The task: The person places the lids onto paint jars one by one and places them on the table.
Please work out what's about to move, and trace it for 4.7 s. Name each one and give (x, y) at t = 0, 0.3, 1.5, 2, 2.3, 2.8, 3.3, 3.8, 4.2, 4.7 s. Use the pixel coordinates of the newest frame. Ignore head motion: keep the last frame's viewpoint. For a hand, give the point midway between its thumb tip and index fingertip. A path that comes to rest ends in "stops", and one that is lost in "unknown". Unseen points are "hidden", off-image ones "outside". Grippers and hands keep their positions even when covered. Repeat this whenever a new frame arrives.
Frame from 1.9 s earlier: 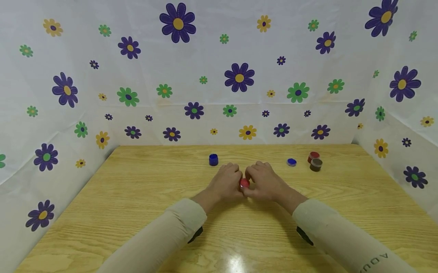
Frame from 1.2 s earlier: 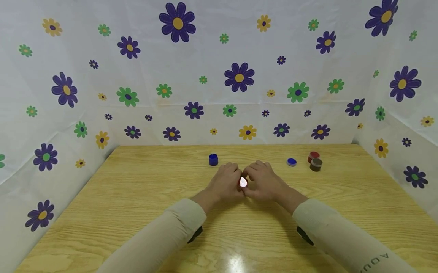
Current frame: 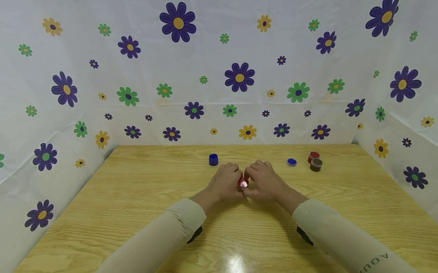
bright red jar lid: (244, 183) (242, 183) (245, 182) (257, 180) (272, 180) (293, 178) (316, 178) (325, 175) hidden hidden
bright red paint jar: (242, 187) (242, 188) (244, 186) (256, 185) (271, 184) (292, 183) (315, 182) (323, 180) stops
left hand: (233, 185) (234, 186) (235, 187) (230, 186) (223, 184) (216, 182) (209, 181) (205, 179) (204, 174) (203, 168)
right hand: (237, 182) (236, 182) (238, 183) (249, 181) (262, 180) (282, 180) (302, 179) (309, 172) (301, 163) (284, 160)

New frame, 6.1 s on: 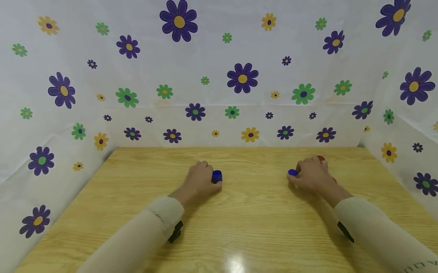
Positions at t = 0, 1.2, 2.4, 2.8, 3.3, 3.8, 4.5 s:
blue paint jar: (217, 177) (228, 198) (242, 198) (240, 195) (245, 194) stops
blue jar lid: (293, 173) (261, 203) (253, 190) (251, 191) stops
left hand: (208, 177) (220, 199) (232, 197) (231, 194) (237, 193) (236, 190) (237, 189)
right hand: (282, 173) (251, 202) (244, 189) stops

